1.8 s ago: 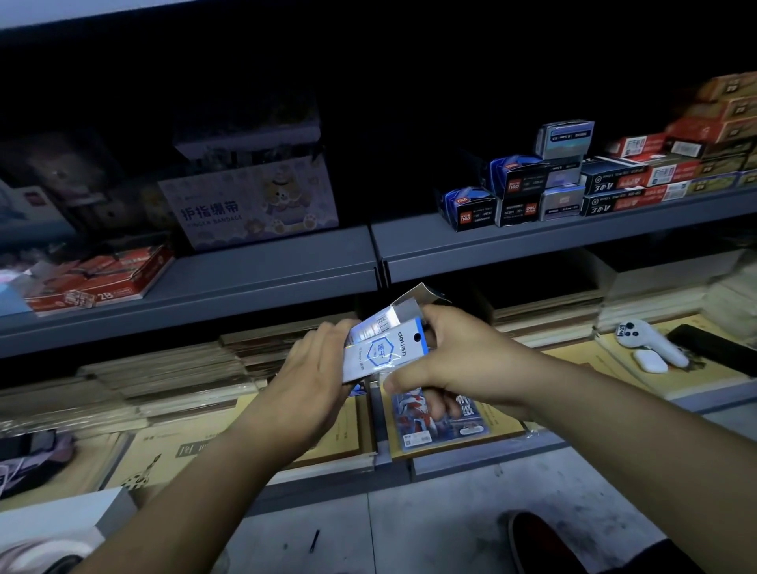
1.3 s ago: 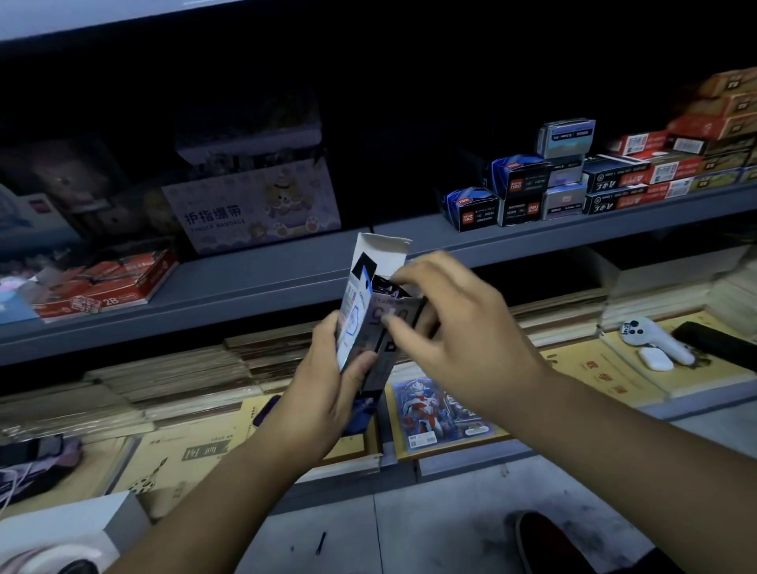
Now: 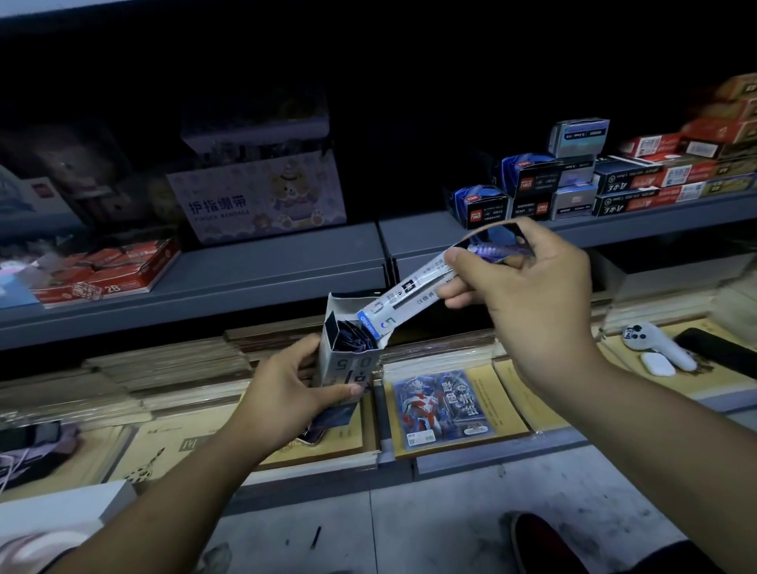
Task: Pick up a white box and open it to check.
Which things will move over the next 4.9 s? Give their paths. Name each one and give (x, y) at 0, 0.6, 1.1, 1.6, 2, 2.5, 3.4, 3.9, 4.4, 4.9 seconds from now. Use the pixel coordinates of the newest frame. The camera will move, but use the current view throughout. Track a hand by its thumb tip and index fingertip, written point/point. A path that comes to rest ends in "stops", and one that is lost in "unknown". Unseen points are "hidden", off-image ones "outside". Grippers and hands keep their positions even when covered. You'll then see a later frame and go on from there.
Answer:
holographic white pen refill box: (345, 361) (354, 354) (351, 354) (352, 354) (353, 358) (359, 359) (337, 344) (357, 381) (357, 383) (374, 365)
white and blue pen refill packet: (432, 282) (419, 304) (408, 319) (399, 334) hidden hidden hidden hidden hidden hidden
left hand: (358, 395)/(350, 351) (364, 393)/(351, 360) (361, 390)/(348, 352) (355, 390)/(343, 356) (349, 388)/(348, 352) (353, 385)/(360, 343) (366, 369)/(345, 335) (369, 391)/(323, 285) (385, 398)/(357, 294) (384, 403)/(365, 325)
right hand: (455, 252)/(467, 246) (433, 271)/(435, 289) (401, 318)/(414, 316) (409, 333)/(401, 342) (380, 379)/(378, 344) (366, 415)/(357, 372) (371, 327)/(366, 275) (388, 313)/(377, 283) (373, 320)/(374, 328) (387, 334)/(386, 343)

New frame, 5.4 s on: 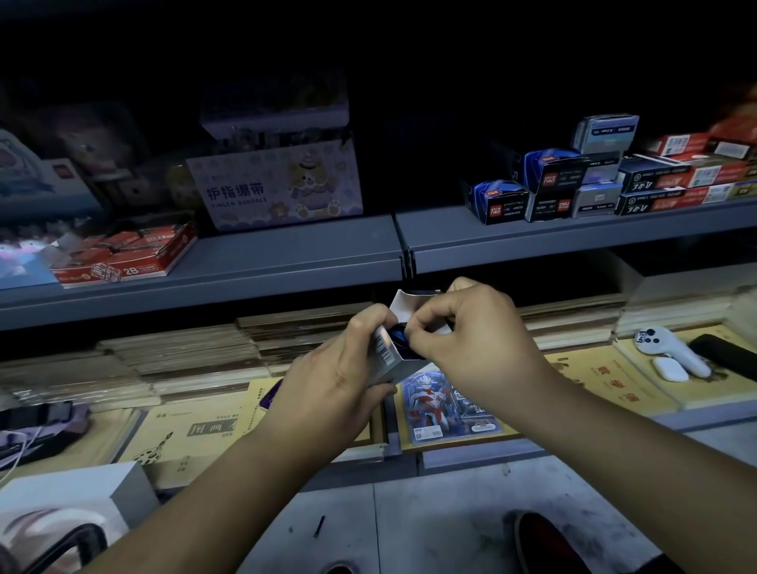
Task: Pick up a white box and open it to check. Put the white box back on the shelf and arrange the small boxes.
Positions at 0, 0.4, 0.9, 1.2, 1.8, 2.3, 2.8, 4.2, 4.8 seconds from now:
holographic white pen refill box: (394, 357) (384, 380) (390, 391) (396, 406) (394, 404) (395, 405) (397, 409) (348, 308) (397, 241)
left hand: (394, 395)/(391, 317) (399, 383)/(364, 290) (394, 384)/(369, 304) (399, 390)/(381, 314) (401, 388)/(376, 295) (393, 375)/(376, 283) (384, 368)/(374, 300) (309, 283)/(273, 260) (414, 327)/(379, 251)
right hand: (408, 325)/(403, 338) (411, 304)/(416, 284) (399, 320)/(389, 298) (412, 300)/(414, 315) (417, 308)/(406, 300) (426, 304)/(411, 298) (402, 330)/(390, 299) (406, 332)/(399, 295) (423, 277)/(420, 249)

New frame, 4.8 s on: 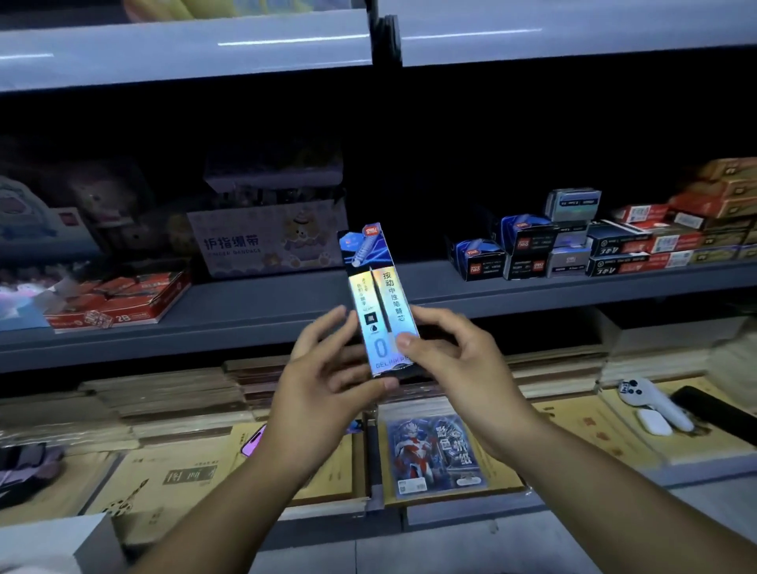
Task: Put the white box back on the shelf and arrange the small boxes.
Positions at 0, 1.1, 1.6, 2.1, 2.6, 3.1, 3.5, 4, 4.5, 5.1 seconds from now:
holographic white pen refill box: (378, 302) (532, 217) (525, 222) (529, 223) (529, 223) (531, 221) (532, 222) (529, 223) (541, 217) (541, 217)
left hand: (392, 386)/(362, 310) (487, 259)/(484, 225) (475, 259)/(475, 222) (474, 258)/(478, 214) (474, 259)/(476, 215) (472, 260)/(473, 216) (469, 263)/(472, 217) (471, 265)/(471, 217) (480, 263)/(468, 216) (578, 240)/(572, 206)
right hand: (402, 337)/(401, 308) (524, 260)/(531, 234) (539, 247)/(547, 247) (533, 257)/(547, 241) (527, 253)/(537, 252) (568, 234)/(576, 221) (563, 241)/(576, 217) (563, 249)/(572, 226) (586, 241)/(606, 213) (590, 243)/(602, 218)

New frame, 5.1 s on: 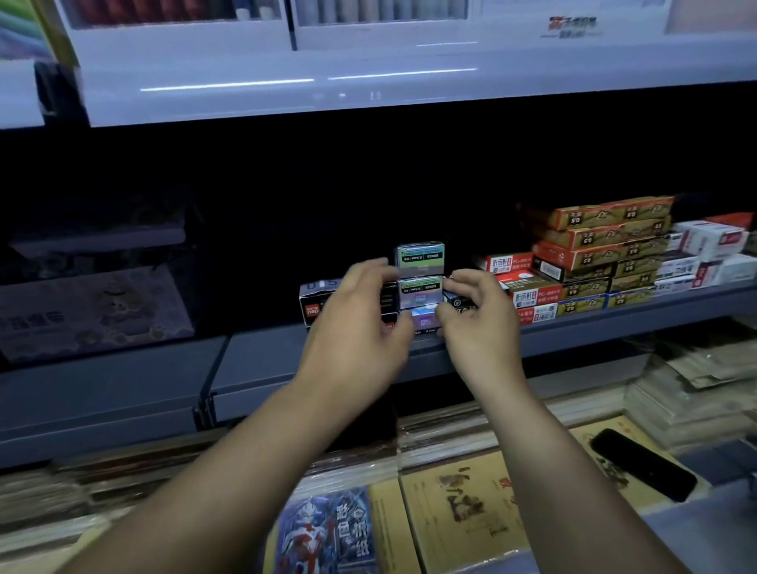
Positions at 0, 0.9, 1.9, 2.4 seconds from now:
left hand: (407, 309)/(401, 269) (392, 298)/(403, 242) (337, 293)/(347, 249) (320, 319)/(319, 301)
right hand: (441, 304)/(451, 275) (451, 304)/(459, 277) (445, 292)/(451, 260) (381, 321)/(377, 312)

